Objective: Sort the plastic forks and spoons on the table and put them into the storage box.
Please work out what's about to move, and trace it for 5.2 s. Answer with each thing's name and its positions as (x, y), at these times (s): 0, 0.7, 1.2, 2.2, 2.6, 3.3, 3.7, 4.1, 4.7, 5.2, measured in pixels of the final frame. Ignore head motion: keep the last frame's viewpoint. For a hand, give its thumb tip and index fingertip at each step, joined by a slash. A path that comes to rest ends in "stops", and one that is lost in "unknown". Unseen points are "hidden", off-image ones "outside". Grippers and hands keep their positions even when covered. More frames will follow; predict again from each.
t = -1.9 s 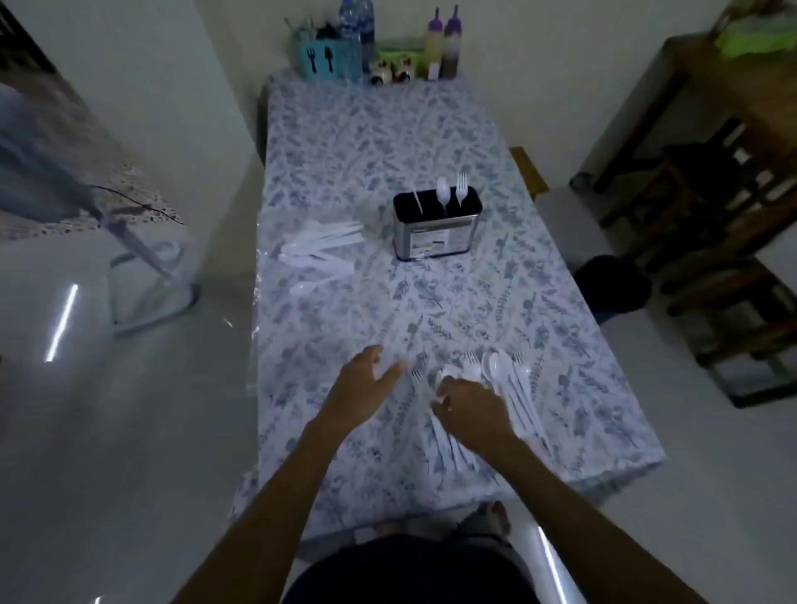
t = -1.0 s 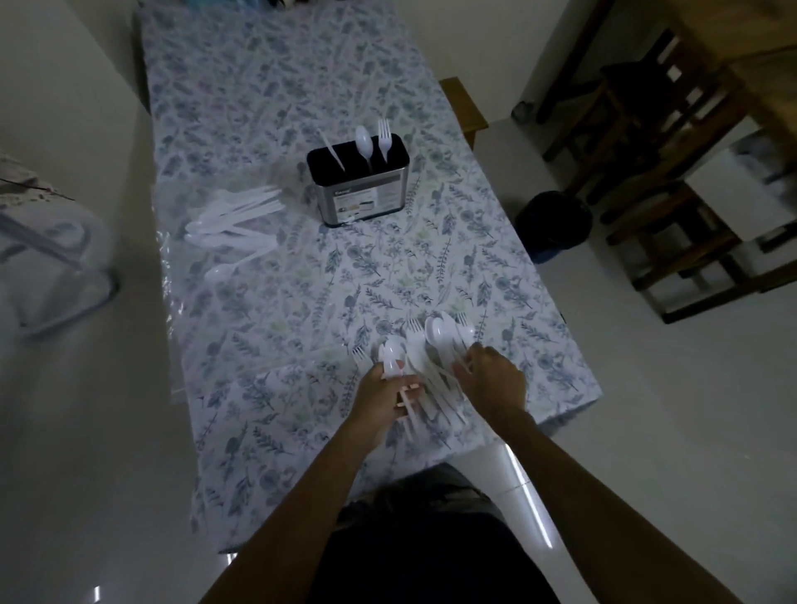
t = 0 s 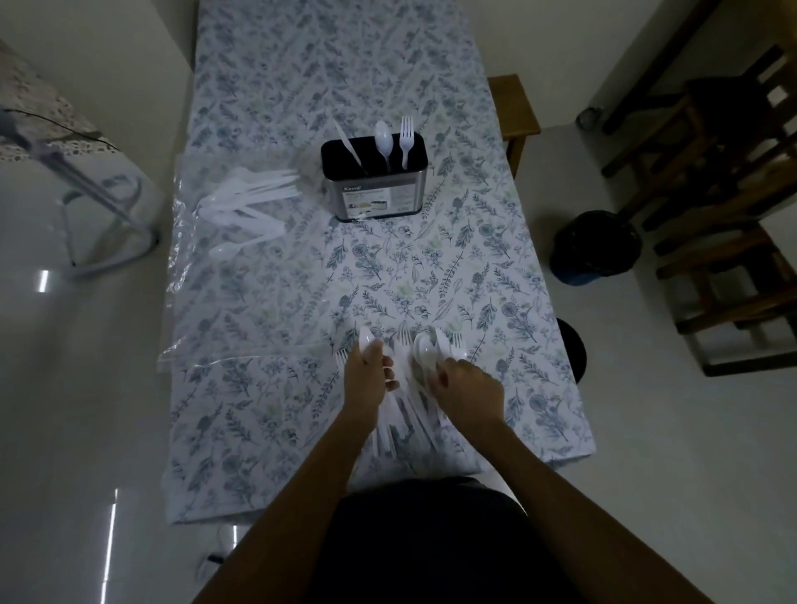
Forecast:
bunch of white plastic spoons: (370, 361) (363, 364) (388, 361) (383, 371) (339, 372) (317, 395) (328, 394) (355, 392) (342, 393) (328, 402)
left hand: (379, 344)/(387, 350) (380, 347)/(378, 353) (403, 342)/(398, 349) (407, 348)/(393, 350) (355, 355)/(357, 358) (335, 365)/(332, 376) (346, 365)/(345, 374) (376, 366)/(372, 369) (358, 375)/(353, 374) (337, 380)/(330, 380)
right hand: (436, 369)/(450, 380) (413, 357)/(438, 377) (402, 374)/(414, 374) (419, 369)/(429, 372) (417, 384)/(418, 381) (388, 398)/(399, 393) (400, 387)/(419, 389) (387, 390)/(400, 391) (401, 389)/(411, 394) (392, 389)/(403, 391)

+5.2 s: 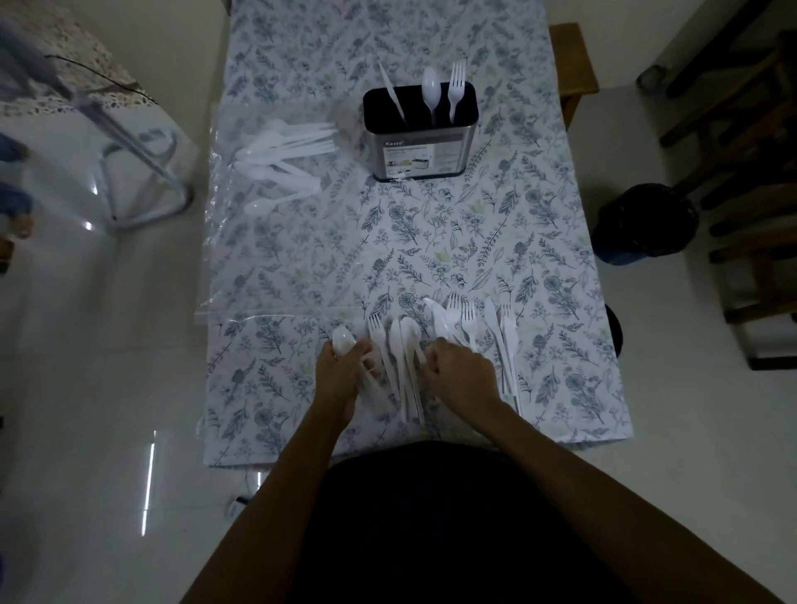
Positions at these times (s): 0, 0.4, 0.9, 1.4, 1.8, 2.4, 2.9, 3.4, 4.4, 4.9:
bunch of white plastic spoons: (360, 365) (364, 356) (347, 373) (367, 366) (409, 364) (439, 303) (449, 199) (442, 172) (433, 59) (431, 90)
left hand: (368, 344)/(361, 343) (385, 335)/(373, 339) (348, 348)/(331, 340) (369, 351)/(371, 342) (418, 365)/(413, 353) (435, 315)/(435, 323) (457, 229)/(475, 218) (446, 203)/(432, 224) (430, 105)/(424, 101) (433, 140)/(421, 115)
right hand: (424, 357)/(435, 360) (416, 366)/(423, 373) (425, 357)/(416, 356) (405, 364)/(402, 350) (412, 358)/(406, 340) (442, 297)/(440, 285) (460, 171)/(435, 156) (429, 174)/(438, 176) (423, 67)/(428, 34) (434, 101)/(430, 49)

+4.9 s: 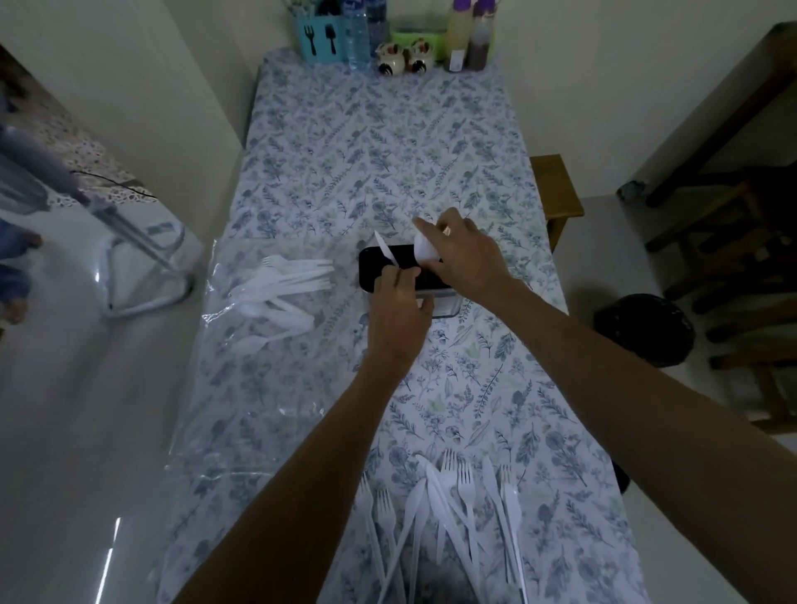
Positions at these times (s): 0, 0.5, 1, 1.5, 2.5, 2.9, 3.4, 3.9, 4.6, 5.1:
bunch of white plastic knives: (443, 517) (443, 517) (443, 517) (443, 517) (359, 540) (345, 584) (354, 566) (359, 587) (362, 587) (357, 573)
left hand: (425, 302)/(415, 277) (401, 406)/(393, 386) (379, 525)/(373, 510) (384, 540)/(387, 533) (375, 517)/(378, 485) (359, 519)/(360, 485) (369, 515)/(368, 483) (371, 517)/(373, 492) (373, 525)/(375, 494) (368, 500)/(368, 482)
right hand: (427, 264)/(423, 219) (422, 371)/(428, 344) (395, 562)/(412, 578) (399, 572)/(404, 588) (358, 584)/(369, 592) (409, 570)/(414, 563) (361, 579)/(362, 571) (437, 549)/(449, 553) (423, 552)/(440, 540) (372, 574)/(378, 562)

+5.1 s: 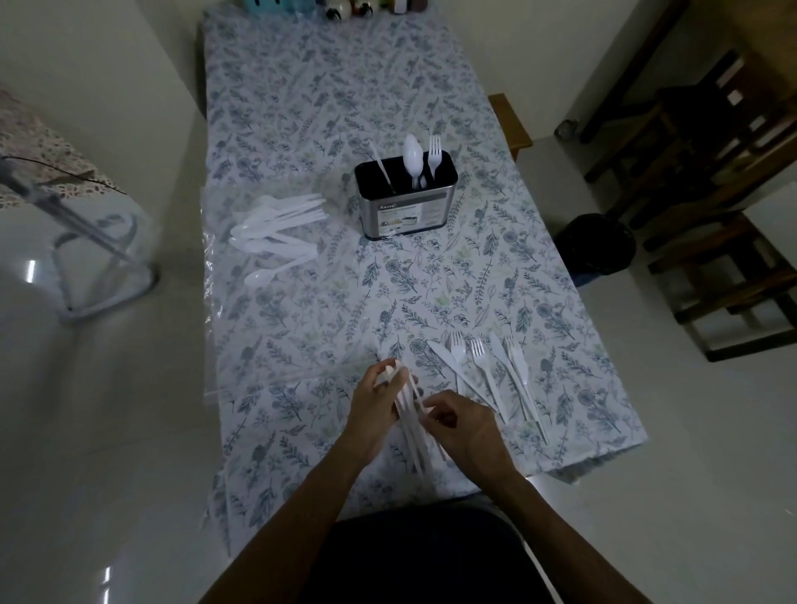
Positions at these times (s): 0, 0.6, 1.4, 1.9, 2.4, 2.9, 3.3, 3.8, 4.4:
bunch of white plastic knives: (410, 421) (396, 422) (402, 425) (400, 420) (398, 405) (396, 359) (417, 344) (414, 169) (399, 127)
left hand: (406, 368)/(400, 360) (406, 371)/(399, 380) (410, 372)/(402, 382) (393, 373)/(398, 371) (392, 351)/(406, 360) (382, 310)/(386, 329) (424, 353)/(421, 348) (415, 214)/(418, 202) (397, 147)/(389, 144)
right hand: (422, 418)/(426, 408) (454, 395)/(459, 393) (497, 394)/(501, 396) (541, 390)/(551, 395) (438, 401)/(438, 398) (456, 345)/(422, 352) (408, 335)/(413, 340) (395, 172)/(420, 177) (387, 102)/(418, 125)

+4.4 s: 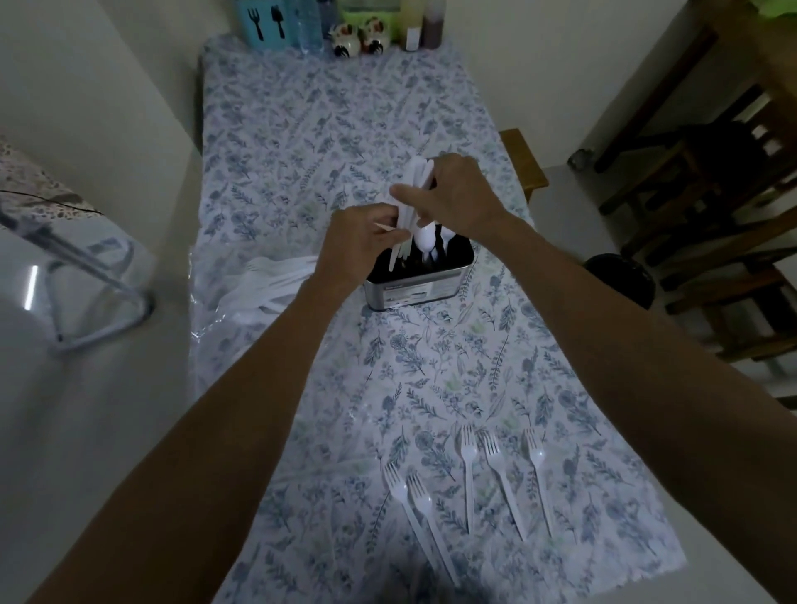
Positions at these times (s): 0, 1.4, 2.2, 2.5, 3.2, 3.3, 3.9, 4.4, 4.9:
bunch of white plastic knives: (410, 209) (402, 239) stops
bunch of white plastic forks: (470, 486) (470, 486) (470, 486) (373, 573) (390, 566) (389, 560) (390, 557) (396, 558) (389, 558)
left hand: (406, 234)/(398, 227) (397, 310)/(371, 290) (397, 519)/(402, 514) (364, 521)/(372, 517) (381, 514)/(390, 501) (383, 511)/(392, 500) (392, 502)/(393, 499) (397, 494)/(400, 493) (404, 502)/(394, 511)
right hand: (397, 188)/(431, 209) (415, 272)/(437, 247) (422, 544)/(429, 559) (418, 540)/(429, 516) (467, 510)/(478, 501) (468, 512)/(472, 513) (505, 516)/(520, 501) (405, 572)/(419, 579) (501, 509)/(498, 514)

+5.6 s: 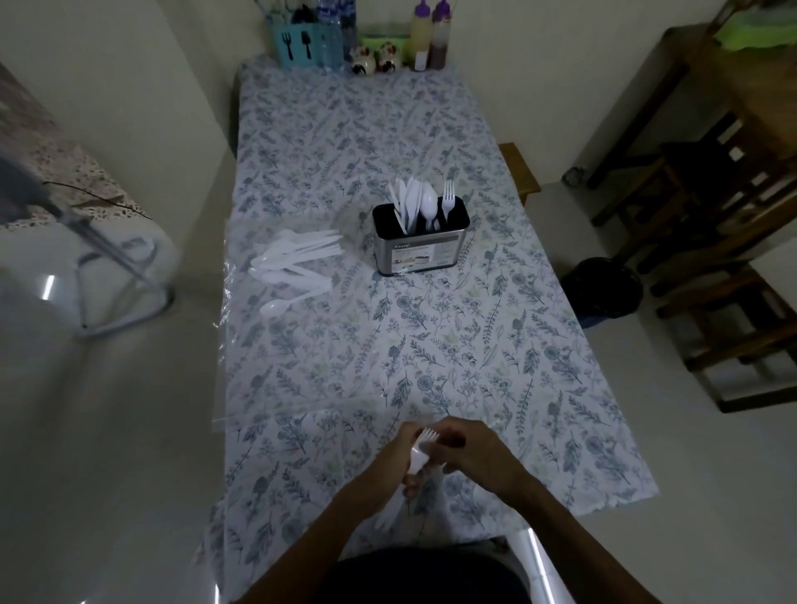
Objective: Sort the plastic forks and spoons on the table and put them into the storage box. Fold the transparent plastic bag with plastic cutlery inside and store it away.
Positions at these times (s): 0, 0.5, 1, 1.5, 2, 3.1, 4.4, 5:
bunch of white plastic forks: (417, 461) (446, 354) (474, 151) (457, 163) (460, 166) (449, 202) stops
transparent plastic bag with cutlery: (295, 304) (295, 304) (295, 304) (295, 304) (295, 304) (295, 304) (378, 421) (367, 431)
left hand: (420, 423)/(436, 460) (451, 352)/(451, 351) (486, 152)/(471, 133) (465, 161)/(451, 152) (472, 163)/(456, 158) (363, 288)/(324, 275) (376, 424)/(372, 419) (255, 440)/(262, 469)
right hand: (423, 444)/(425, 442) (453, 341)/(448, 340) (489, 121)/(483, 113) (456, 138)/(456, 126) (469, 146)/(458, 132) (467, 261)/(473, 239) (483, 397)/(493, 374) (495, 385)/(496, 388)

